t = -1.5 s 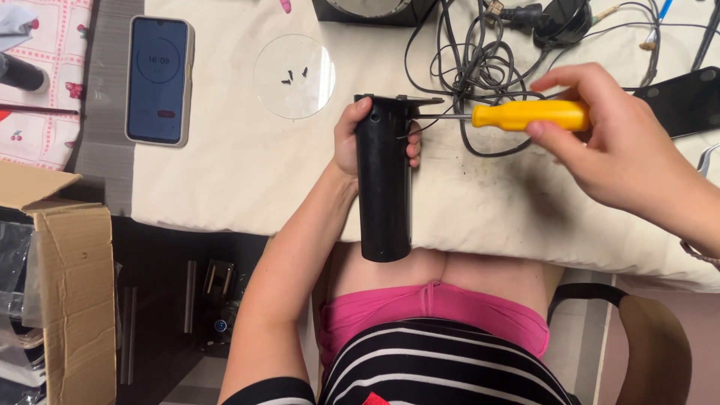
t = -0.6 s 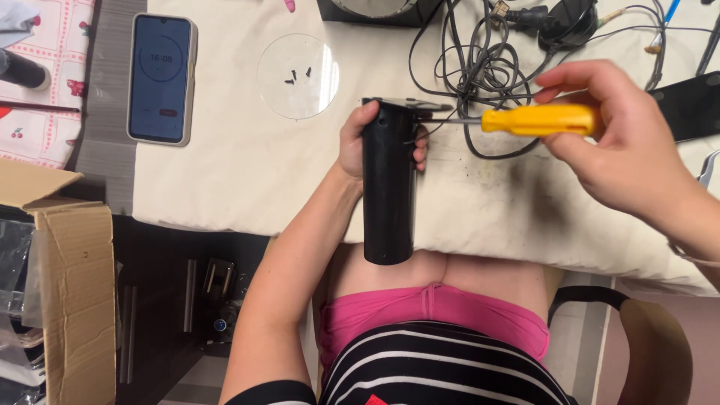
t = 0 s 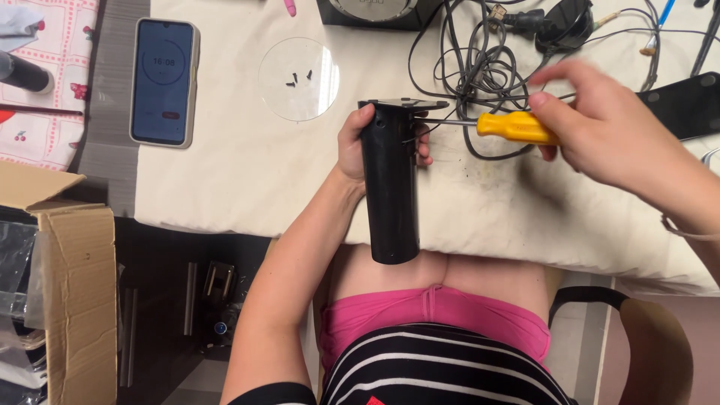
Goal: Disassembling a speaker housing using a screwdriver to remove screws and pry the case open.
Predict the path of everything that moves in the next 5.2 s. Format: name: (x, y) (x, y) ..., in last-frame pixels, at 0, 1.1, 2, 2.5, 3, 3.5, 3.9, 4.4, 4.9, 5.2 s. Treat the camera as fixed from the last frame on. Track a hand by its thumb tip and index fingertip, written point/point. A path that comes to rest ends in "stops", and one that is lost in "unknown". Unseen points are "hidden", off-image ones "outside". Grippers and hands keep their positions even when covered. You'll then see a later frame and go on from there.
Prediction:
yellow-handled screwdriver: (506, 125) (506, 123) (625, 174) (571, 163) (565, 175) stops
black speaker housing with base: (390, 182) (394, 181) (387, 151) (405, 136) (417, 147) (420, 143) (438, 148) (481, 161) (462, 157) (461, 162)
black speaker front panel with driver: hidden hidden (379, 156) (391, 147) (404, 158) (407, 155) (411, 162) (423, 185) (360, 198) (352, 188)
left hand: (370, 107)/(421, 125) (368, 103)/(423, 116) (435, 103)/(370, 56) (374, 101)/(373, 68) (371, 118)/(375, 97) (393, 119)/(390, 105) (414, 137)/(399, 98) (445, 223)/(433, 107) (379, 120)/(411, 107) (357, 117)/(396, 122)
right hand: (533, 97)/(529, 93) (532, 88)/(522, 85) (644, 179)/(671, 162) (583, 183)/(584, 181) (430, 211)/(458, 142) (434, 202)/(456, 142) (453, 212)/(472, 151) (452, 229)/(483, 161) (460, 191)/(489, 141) (477, 170)/(506, 131)

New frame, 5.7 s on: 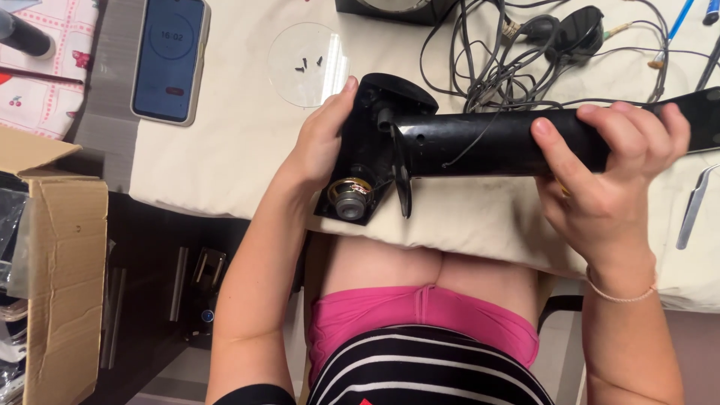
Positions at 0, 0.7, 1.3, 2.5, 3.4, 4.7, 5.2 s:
black speaker housing with base: (512, 143) (462, 157) (445, 158) (453, 139) (439, 121) (443, 130) (432, 134)
black speaker front panel with driver: (363, 155) (378, 152) (379, 164) (387, 141) (393, 134) (401, 139) (384, 132)
left hand: (353, 78)/(375, 119) (352, 86)/(399, 109) (366, 89)/(420, 93) (396, 188)/(383, 66) (409, 130)/(387, 49) (398, 142)/(398, 59) (377, 154)/(407, 51)
right hand: (567, 157)/(536, 127) (462, 192)/(506, 138) (429, 210)/(480, 155) (420, 177)/(421, 161) (443, 140)/(399, 120) (447, 139)/(423, 87) (412, 159)/(399, 125)

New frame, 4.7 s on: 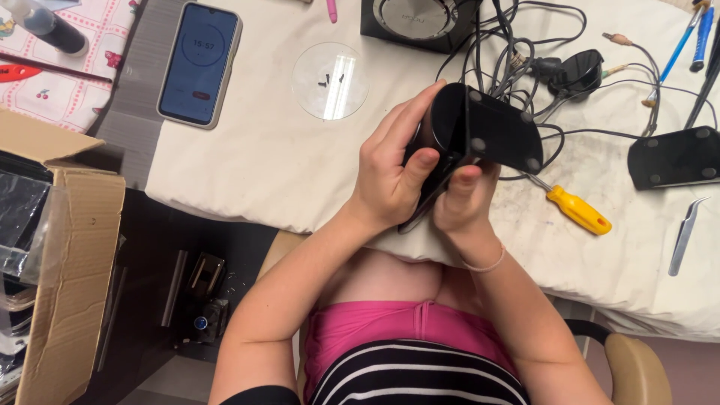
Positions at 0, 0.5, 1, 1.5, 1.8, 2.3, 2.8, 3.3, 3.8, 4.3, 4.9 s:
yellow-handled screwdriver: (566, 201) (566, 201) (566, 201) (566, 201) (571, 204) (565, 184) (540, 152) (521, 141) (505, 161) (482, 138) (444, 159)
black speaker housing with base: (472, 146) (457, 151) (439, 153) (385, 124) (387, 123) (404, 154) (400, 143) (382, 164) (399, 189) (370, 155) (369, 151)
black speaker front panel with driver: (433, 152) (419, 145) (397, 145) hidden hidden hidden hidden hidden hidden hidden hidden
left hand: (433, 153)/(435, 81) (414, 163)/(443, 75) (394, 219)/(424, 72) (373, 126)/(353, 37) (416, 118)/(369, 42) (432, 135)/(391, 68) (433, 128)/(387, 86) (416, 134)/(380, 97) (448, 172)/(408, 104) (409, 169)/(389, 126) (408, 163)/(385, 127)
right hand: (480, 153)/(452, 108) (434, 173)/(421, 142) (397, 176)/(410, 153) (540, 201)/(593, 169) (581, 223)/(595, 207) (580, 197)/(587, 176) (546, 166)/(561, 141) (536, 123)/(549, 167) (513, 137)/(541, 132) (465, 145)/(542, 141) (483, 174)/(484, 161)

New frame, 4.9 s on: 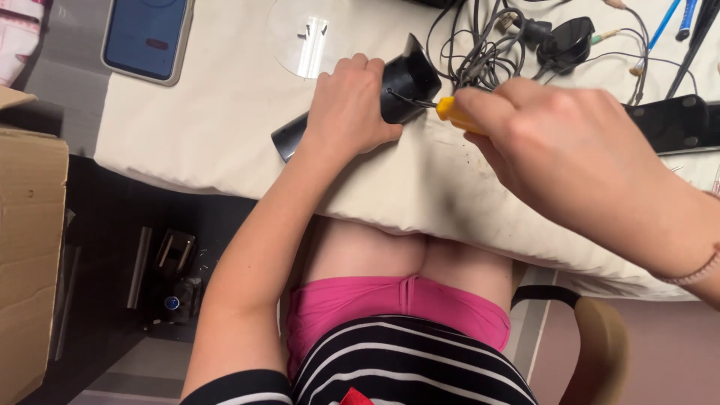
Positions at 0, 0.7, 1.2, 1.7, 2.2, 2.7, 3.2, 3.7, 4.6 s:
yellow-handled screwdriver: (454, 111) (437, 88) (677, 16) (500, 81) (537, 94) (569, 124) (546, 158) (504, 115) (489, 167)
black speaker housing with base: (354, 113) (358, 115) (355, 114) (350, 113) (352, 126) (365, 120) (375, 122) (373, 121) (370, 129)
left hand: (397, 127)/(373, 86) (398, 131)/(374, 87) (411, 84)/(398, 61) (424, 93)/(434, 36) (425, 114)/(439, 61) (444, 92)/(447, 55) (409, 72)/(423, 47) (404, 78)/(420, 75) (406, 137)/(393, 71)
right hand: (487, 134)/(489, 120) (510, 112)/(487, 113) (656, 107)/(669, 75) (473, 122)/(473, 121) (512, 123)/(502, 131) (567, 156)/(584, 137) (553, 177)/(569, 163) (477, 151)/(519, 123) (476, 196)/(501, 165)

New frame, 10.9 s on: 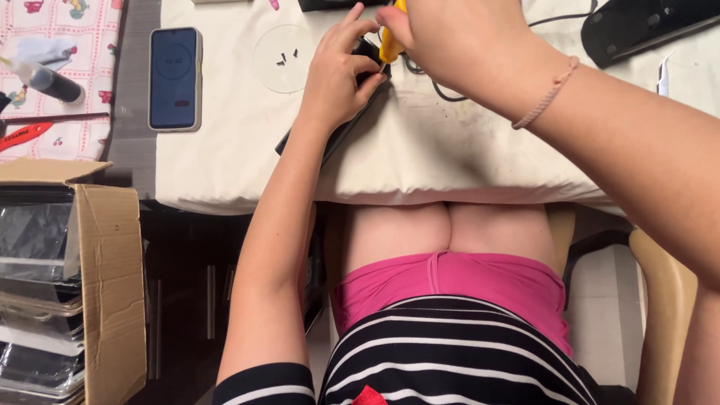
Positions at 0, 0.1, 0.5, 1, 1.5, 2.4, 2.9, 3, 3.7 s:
yellow-handled screwdriver: hidden (390, 37) (382, 54) (409, 34) (519, 67) (522, 74) (505, 51) (499, 47) (463, 25)
black speaker housing with base: (341, 110) (340, 111) (340, 109) (339, 107) (343, 98) (354, 77) (378, 96) (378, 96) (363, 91)
left hand: (384, 73)/(379, 76) (385, 74)/(379, 77) (388, 75)/(377, 77) (388, 68)/(349, 60) (350, 78)/(364, 39) (384, 96)/(347, 35) (381, 68)/(393, 58) (384, 70)/(394, 64) (378, 69)/(371, 39)

